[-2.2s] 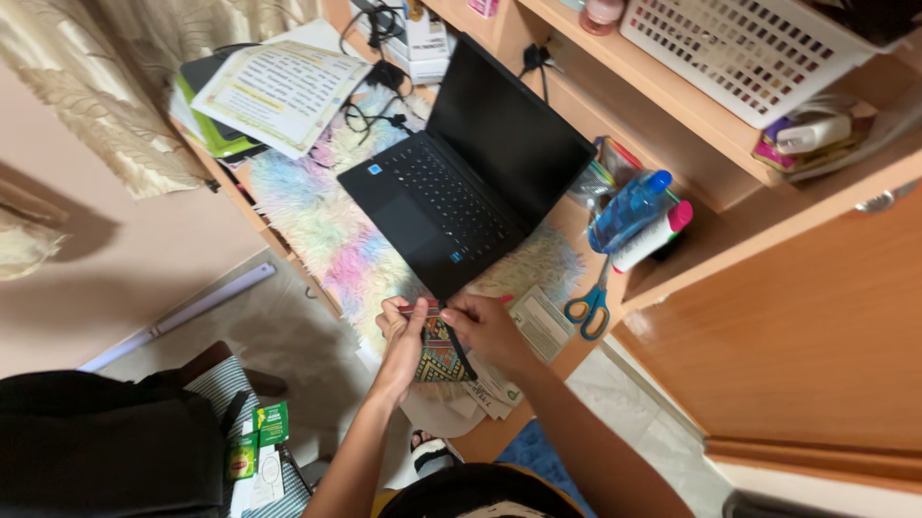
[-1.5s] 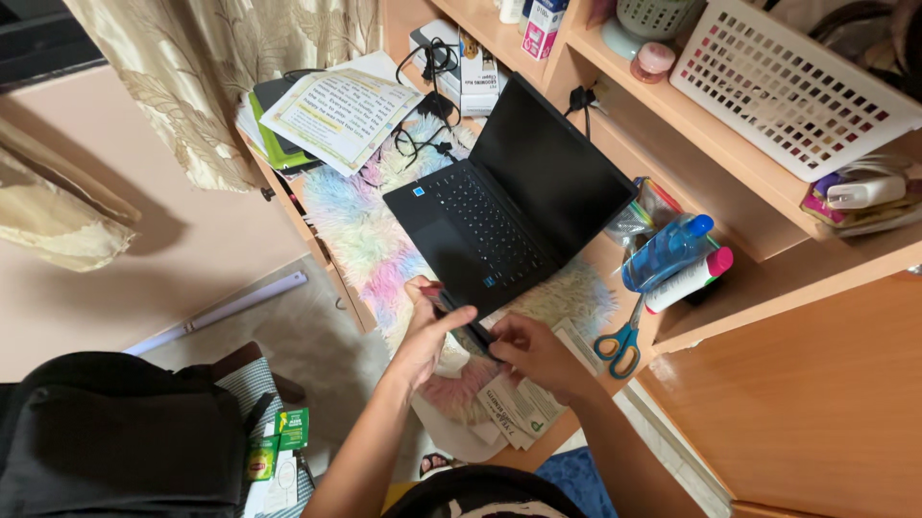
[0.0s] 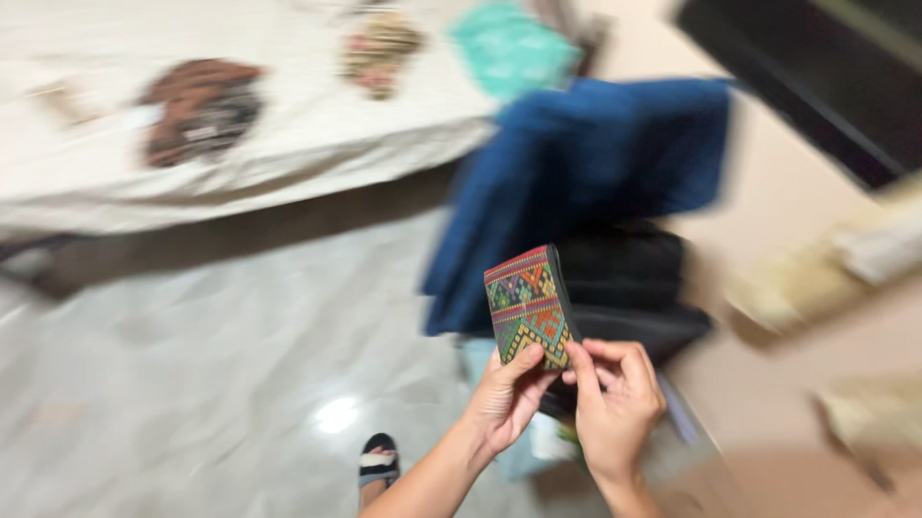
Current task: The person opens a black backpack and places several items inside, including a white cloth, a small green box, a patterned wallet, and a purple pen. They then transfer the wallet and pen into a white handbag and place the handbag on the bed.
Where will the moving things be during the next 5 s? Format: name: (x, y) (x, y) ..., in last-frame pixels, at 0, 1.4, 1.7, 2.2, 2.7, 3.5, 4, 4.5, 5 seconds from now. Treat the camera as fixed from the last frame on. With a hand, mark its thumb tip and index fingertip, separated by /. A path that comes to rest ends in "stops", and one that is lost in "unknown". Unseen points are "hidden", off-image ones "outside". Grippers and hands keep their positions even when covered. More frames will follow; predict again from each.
colorful patterned wallet: (529, 309) outside (7, 116) (27, 155) (117, 160) (220, 408) outside outside outside
white handbag with chain strap: (60, 101) (60, 101) (60, 101) (73, 90) (90, 56) (30, 460) outside outside outside
left hand: (536, 341)/(539, 318) (72, 101)/outside (26, 101)/outside (25, 137)/(36, 150) (130, 148)/(148, 152) (192, 439)/(275, 429) outside outside outside
right hand: (574, 352)/(585, 348) (20, 59)/outside (26, 77)/(37, 74) (104, 135)/(128, 112) (138, 107)/(161, 106) outside outside outside outside

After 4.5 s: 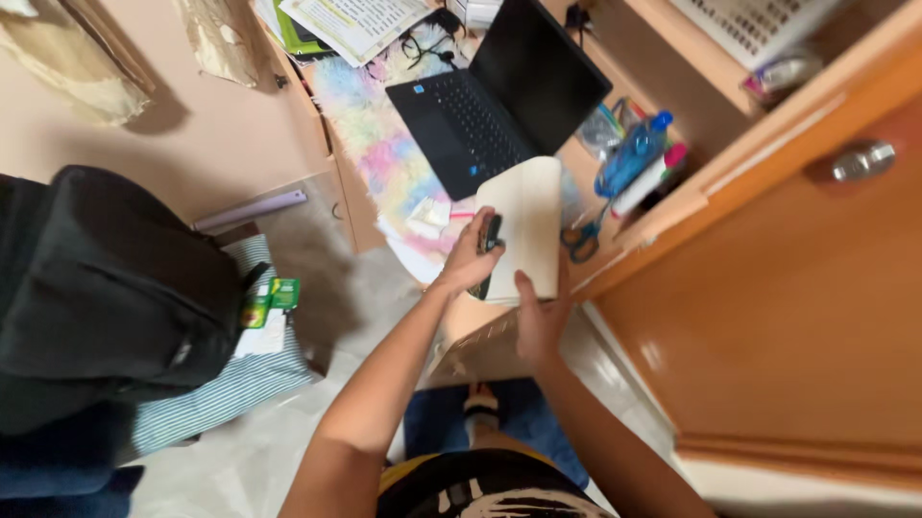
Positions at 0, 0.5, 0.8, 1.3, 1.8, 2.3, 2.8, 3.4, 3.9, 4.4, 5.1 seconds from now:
colorful patterned wallet: (487, 249) (487, 241) (481, 235) (469, 226) (390, 242) (401, 246) (420, 230) (425, 201) (453, 198) (436, 194) (410, 199)
white handbag with chain strap: (521, 227) (506, 222) (511, 215) (472, 180) (442, 212) (438, 223) (445, 230) (436, 238) (446, 255) (449, 258) (439, 244)
left hand: (501, 249)/(487, 210) (504, 236)/(483, 202) (500, 246)/(488, 203) (492, 202)/(460, 187) (413, 234)/(405, 215) (424, 264)/(399, 211) (438, 258)/(436, 209) (479, 208)/(476, 179) (465, 205)/(469, 209) (467, 202)/(475, 201) (430, 222)/(464, 188)
right hand: (519, 278)/(553, 250) (507, 265)/(516, 254) (504, 263)/(516, 245) (485, 269)/(493, 224) (496, 253)/(491, 245) (478, 243)/(485, 238) (471, 194)/(485, 189) (491, 195)/(494, 194) (481, 194)/(472, 209) (495, 199)/(482, 217) (480, 188)/(467, 206)

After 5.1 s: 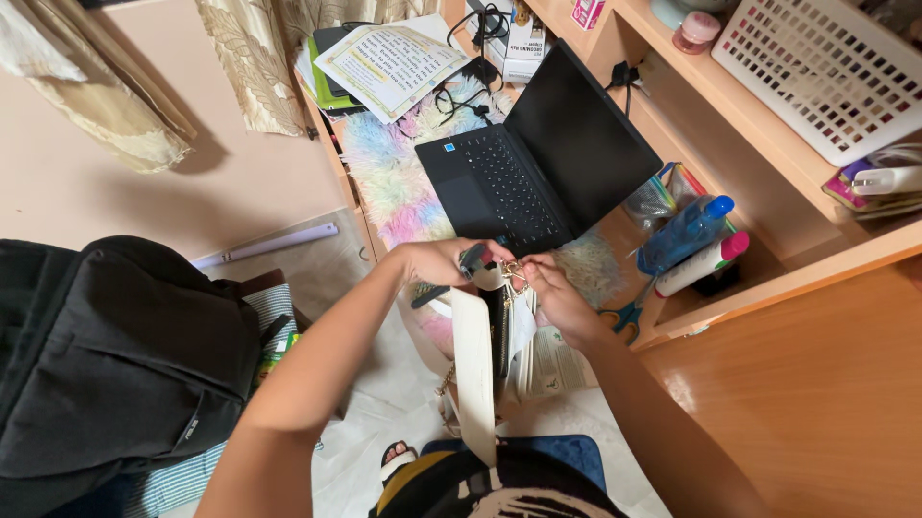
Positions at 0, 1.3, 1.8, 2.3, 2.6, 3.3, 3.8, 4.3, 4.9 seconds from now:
colorful patterned wallet: (452, 273) (463, 318) (473, 315) (477, 301) (425, 266) (465, 272) (501, 316) (426, 407) outside
white handbag with chain strap: (487, 353) (511, 378) (521, 373) (528, 359) (490, 319) (497, 325) (517, 305) (464, 366) outside
black zippered card wallet: (498, 328) (498, 328) (517, 315) (531, 293) (540, 325) (542, 406) (552, 396) (560, 412) outside
left hand: (473, 300)/(511, 263) (485, 322)/(530, 286) (504, 308)/(518, 275) (506, 291)/(516, 264) (456, 256)/(465, 246) (482, 248)/(489, 236) (537, 302)/(494, 262) (454, 378)/(433, 355) outside
right hand: (529, 263)/(513, 280) (538, 305)/(535, 301) (535, 281)/(548, 282) (537, 260)/(534, 271) (599, 290)/(584, 300) (508, 333)/(528, 314) (526, 319)/(527, 313) (519, 348)/(504, 333) outside

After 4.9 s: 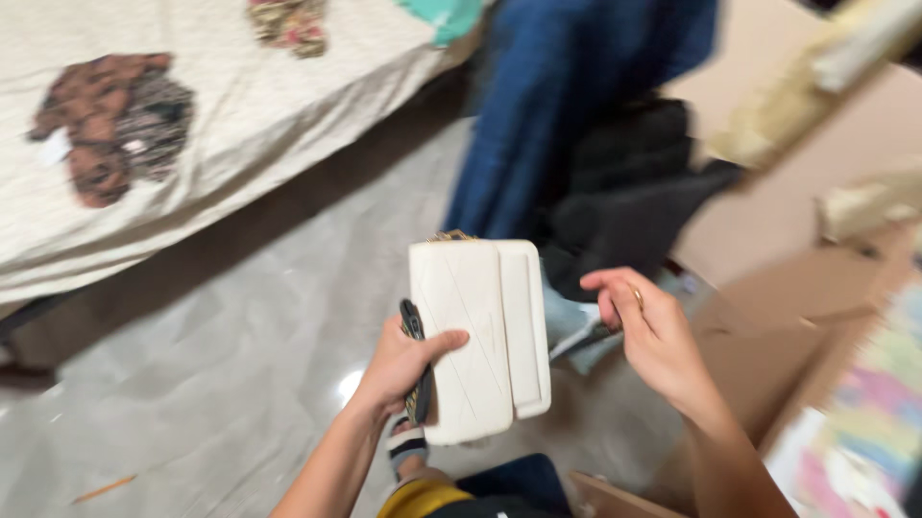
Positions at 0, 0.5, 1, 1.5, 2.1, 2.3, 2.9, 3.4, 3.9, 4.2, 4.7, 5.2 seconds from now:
colorful patterned wallet: (415, 361) (348, 206) (309, 120) (236, 93) (373, 101) (412, 147) (497, 284) (599, 254) (696, 226) (700, 220) (708, 221) (702, 234)
white handbag with chain strap: (478, 338) (370, 167) (318, 80) (232, 63) (233, 87) (233, 87) hidden hidden hidden hidden hidden hidden
black zippered card wallet: (588, 335) (458, 168) (351, 68) (294, 18) (380, 61) (411, 111) (526, 265) (672, 243) (746, 186) (752, 179) (754, 178) (743, 199)
left hand: (462, 337)/(459, 314) (368, 176)/(357, 170) (319, 91)/(309, 93) (235, 73)/(218, 78) (395, 80)/(414, 92) (439, 135)/(458, 147) (549, 287)/(572, 292) (674, 257)/(671, 283) (739, 211)/(731, 205) (722, 210)/(741, 190) (728, 214)/(729, 186) (728, 226)/(714, 206)
right hand: (614, 281)/(587, 287) (495, 111)/(484, 134) (379, 57)/(381, 73) (319, 33)/(339, 37) (397, 104)/(407, 107) (420, 154)/(429, 160) (586, 250)/(594, 267) (754, 234)/(759, 248) (737, 215)/(747, 199) (758, 209)/(767, 188) (766, 214)/(754, 192) (735, 225)/(737, 214)

